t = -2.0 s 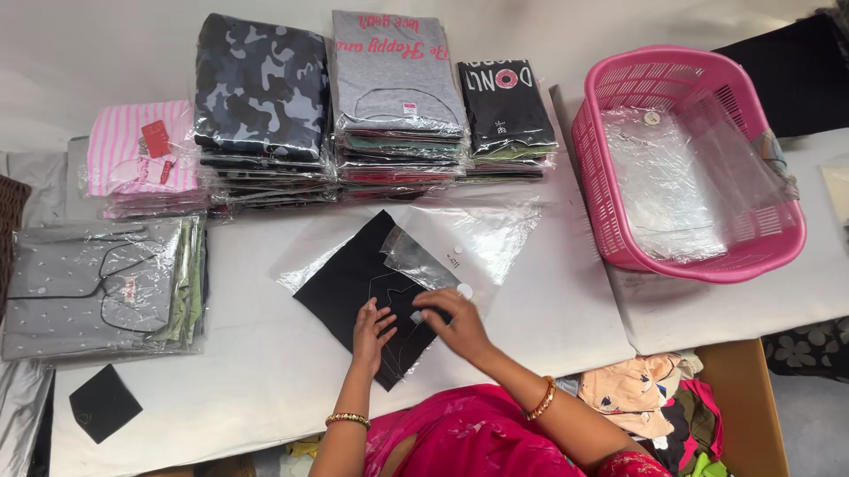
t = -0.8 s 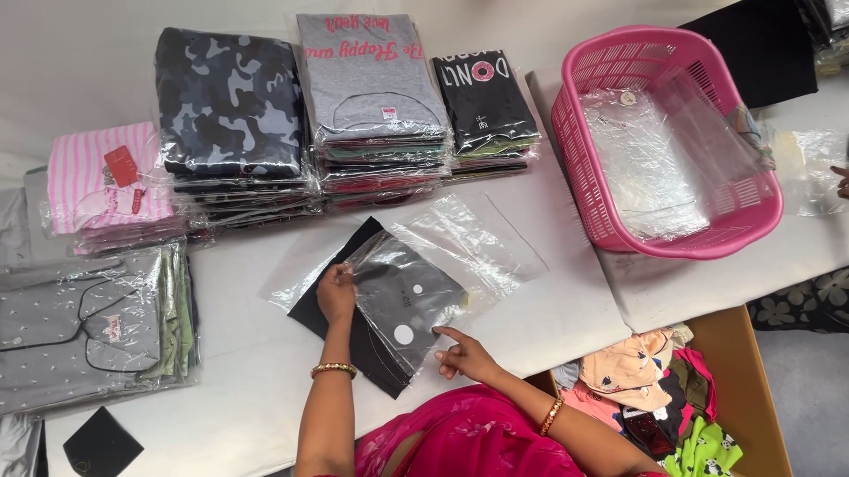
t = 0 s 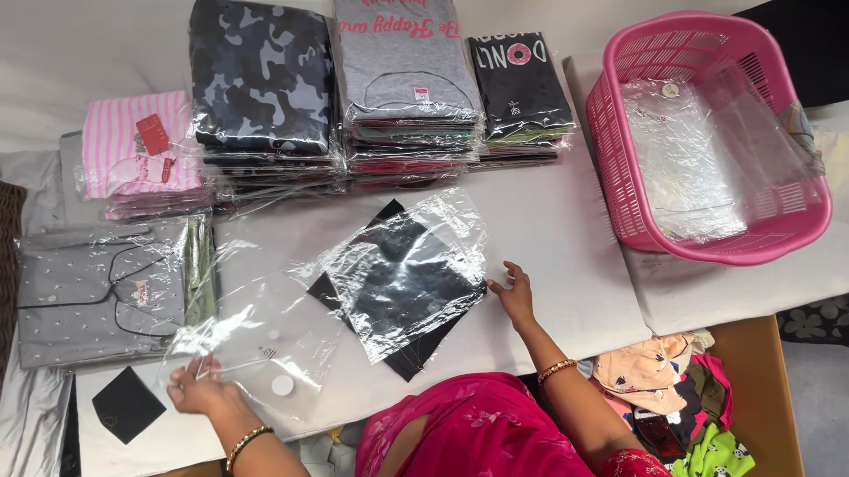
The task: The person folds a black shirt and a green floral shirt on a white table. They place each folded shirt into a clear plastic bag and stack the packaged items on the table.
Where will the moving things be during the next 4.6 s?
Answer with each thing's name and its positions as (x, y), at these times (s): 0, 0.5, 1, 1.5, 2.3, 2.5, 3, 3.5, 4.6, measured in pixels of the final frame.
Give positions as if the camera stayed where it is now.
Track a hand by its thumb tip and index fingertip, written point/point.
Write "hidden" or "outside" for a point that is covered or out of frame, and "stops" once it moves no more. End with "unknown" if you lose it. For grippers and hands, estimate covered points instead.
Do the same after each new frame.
folded black shirt: (398, 289) (398, 289) (398, 289) (398, 289) (371, 286) (367, 290) (368, 288) (366, 290) (385, 282)
clear plastic bag with white sticker: (259, 315) (255, 335) (289, 295) (285, 311) stops
clear plastic bag: (409, 272) (398, 282) (547, 228) (517, 250) (517, 250) (517, 250) (517, 250) (517, 250) (557, 238)
clear plastic bag: (341, 251) (341, 251) (341, 251) (341, 251) (341, 251) (416, 287) (415, 284) (411, 285) (533, 242)
left hand: (179, 368)/(183, 366) (181, 396)/(187, 391) (304, 340)/(270, 322) (410, 348)/(408, 323) (407, 309)/(405, 310) (369, 314)/(363, 303) (363, 320)/(360, 309) (363, 320)/(360, 309) (374, 316)/(371, 308)
right hand: (488, 282)/(503, 262) (465, 295)/(470, 291) (556, 259)/(555, 259) (511, 299)/(492, 310) (406, 290)/(405, 279) (437, 276)/(445, 237) (421, 278)/(432, 253) (420, 276)/(420, 268) (607, 242)/(607, 234)

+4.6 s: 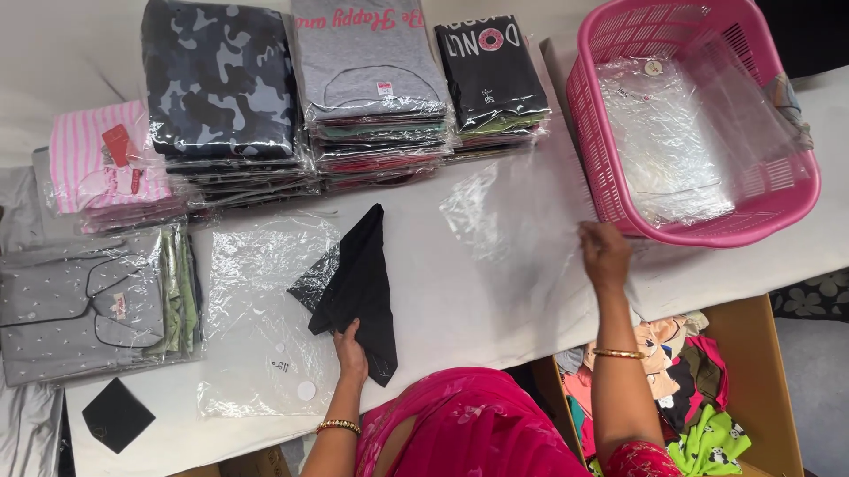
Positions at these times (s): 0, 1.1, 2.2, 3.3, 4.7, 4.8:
folded black shirt: (354, 289) (376, 293) (363, 288) (486, 251) (422, 302) (418, 310)
clear plastic bag with white sticker: (268, 315) (268, 315) (268, 315) (344, 292) (285, 298) (282, 298)
clear plastic bag: (531, 232) (700, 137) hidden hidden hidden hidden
clear plastic bag: (511, 236) (695, 143) hidden hidden hidden hidden
left hand: (357, 320)/(354, 312) (430, 326)/(413, 306) (402, 328)/(367, 310) (342, 357)/(358, 341) (347, 318)/(358, 276) (340, 316)/(351, 272)
right hand: (584, 232)/(584, 224) (542, 232)/(549, 217) (400, 308)/(395, 290) (502, 282)/(502, 257) (490, 318)/(456, 301) (488, 321)/(453, 304)

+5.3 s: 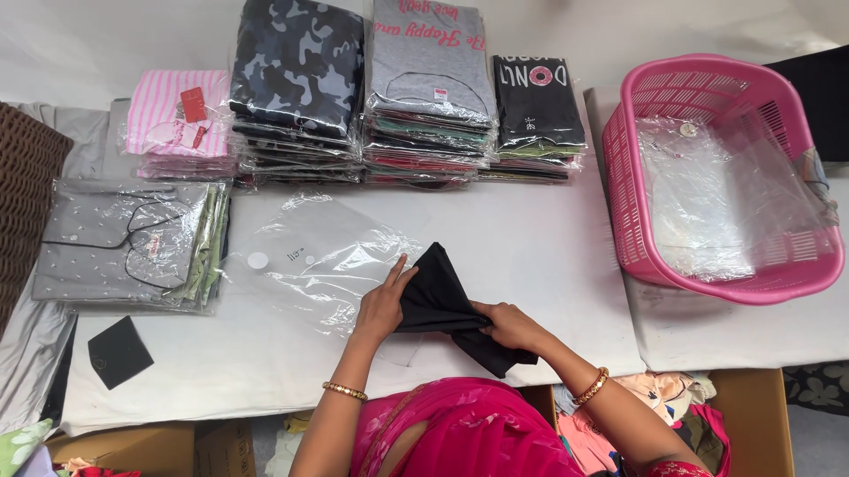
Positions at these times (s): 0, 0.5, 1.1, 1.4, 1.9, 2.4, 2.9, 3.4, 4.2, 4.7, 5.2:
folded black shirt: (444, 305) (432, 320) (436, 321) (454, 334) (431, 307) (429, 286) (425, 294) (426, 285) (418, 298) (417, 301) (427, 305)
clear plastic bag with white sticker: (325, 265) (329, 265) (329, 263) (352, 269) (379, 264) (380, 257) (369, 265) (375, 262) (359, 279) (356, 270) (367, 271)
left hand: (388, 303)/(412, 264) (384, 302)/(396, 260) (389, 304)/(409, 258) (399, 323)/(422, 275) (430, 330)/(454, 285) (427, 335)/(448, 300) (434, 335)/(449, 300) (436, 337)/(451, 299) (438, 346)/(454, 309) (435, 351)/(456, 306) (410, 349)/(402, 321)
right hand: (484, 331)/(462, 301) (476, 339)/(446, 318) (468, 341)/(439, 320) (476, 345)/(454, 316) (478, 335)/(466, 300) (457, 324)/(448, 302) (421, 335)/(410, 309) (405, 309)/(393, 284) (383, 339)/(379, 327) (406, 298)/(390, 266) (402, 328)/(391, 291)

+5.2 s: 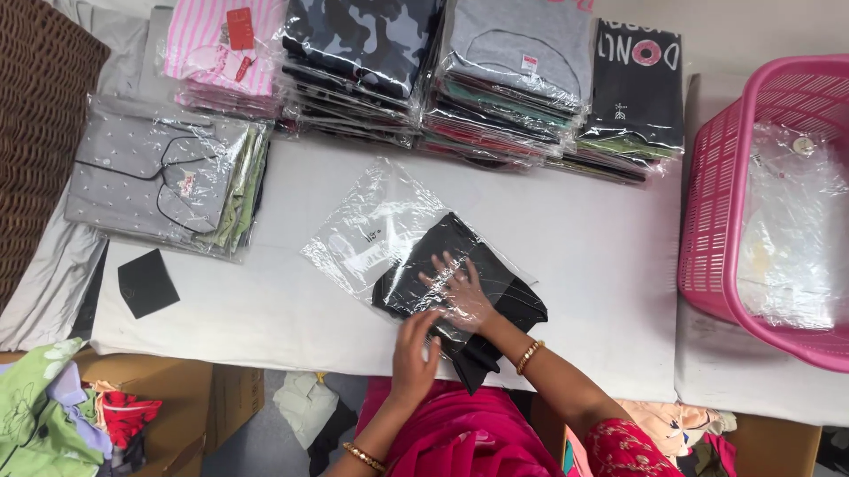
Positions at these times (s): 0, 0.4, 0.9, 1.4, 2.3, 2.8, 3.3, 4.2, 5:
folded black shirt: (458, 291) (454, 295) (442, 286) (433, 285) (428, 290) (423, 311) (457, 298) (471, 298) (477, 289)
clear plastic bag with white sticker: (405, 249) (407, 248) (400, 239) (396, 242) (394, 246) (391, 257) (451, 255) (464, 252) (470, 248)
left hand: (435, 338)/(432, 309) (366, 300)/(349, 293) (370, 291)/(347, 274) (361, 290)/(352, 278) (401, 343)/(374, 329) (388, 352)/(369, 329) (464, 365)/(463, 335) (411, 309)/(421, 309) (436, 355)/(427, 366)
right hand: (427, 309)/(422, 269) (425, 350)/(410, 320) (422, 351)/(400, 333) (416, 350)/(391, 327) (447, 323)/(444, 291) (437, 343)/(429, 310) (457, 288)/(482, 254) (446, 320)/(448, 284) (517, 342)/(545, 327)

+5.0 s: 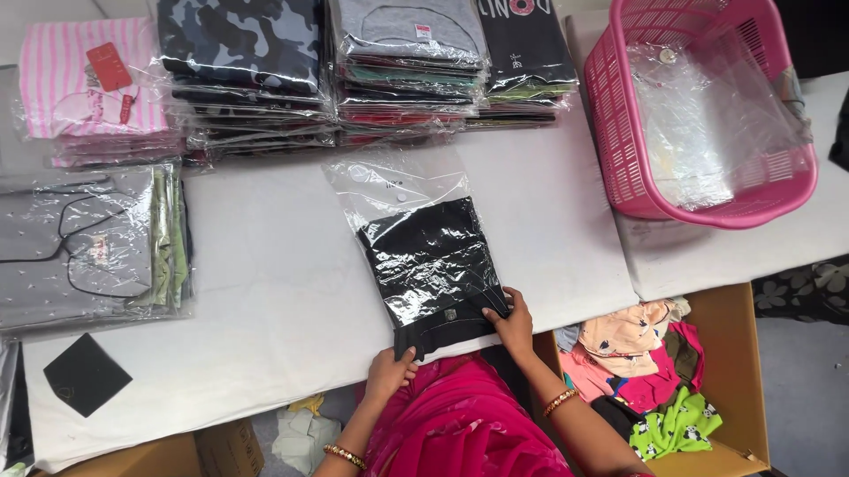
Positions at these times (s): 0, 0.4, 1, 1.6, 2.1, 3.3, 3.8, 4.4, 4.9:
folded black shirt: (432, 273) (432, 267) (424, 263) (391, 244) (375, 267) (374, 257) (383, 258) (385, 267) (389, 264)
clear plastic bag with white sticker: (414, 236) (416, 237) (412, 240) (397, 248) (383, 262) (393, 265) (395, 262) (395, 271) (397, 269)
left hand: (414, 348)/(410, 362) (446, 341)/(432, 341) (420, 341)/(395, 327) (430, 350)/(419, 304) (474, 311)/(494, 277) (472, 329)/(491, 296) (478, 337)/(500, 314) (478, 347)/(502, 318) (472, 343)/(498, 318)
right hand: (485, 308)/(505, 286) (470, 312)/(475, 299) (457, 328)/(462, 299) (437, 301)/(435, 276) (439, 313)/(431, 288) (446, 284)/(443, 250) (396, 288)/(373, 262) (429, 276)/(413, 252) (373, 265)/(360, 236)

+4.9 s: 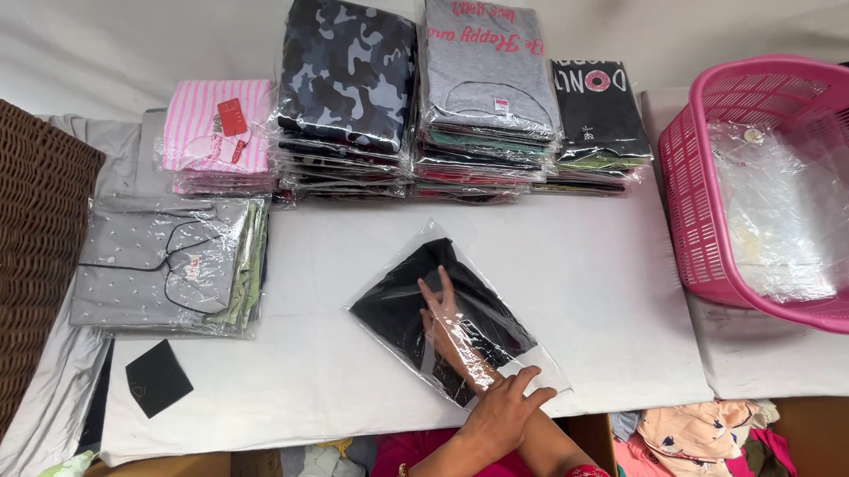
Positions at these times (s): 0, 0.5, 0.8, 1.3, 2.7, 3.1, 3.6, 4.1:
clear plastic bag with white sticker: (451, 323) (451, 321) (445, 324) (448, 320) (444, 329) (449, 331) (457, 338) (449, 342)
left hand: (521, 412)/(551, 390) (513, 399)/(533, 381) (518, 413)/(538, 394) (514, 414)/(535, 390) (511, 419)/(536, 390) (527, 421)/(549, 395) (460, 412)/(471, 388) (411, 404)/(414, 378)
right hand: (425, 314)/(416, 285) (432, 283)/(443, 252) (429, 290)/(422, 262) (434, 284)/(423, 254) (405, 307)/(409, 265) (410, 336)/(408, 295) (466, 358)/(465, 323) (436, 413)/(412, 388)

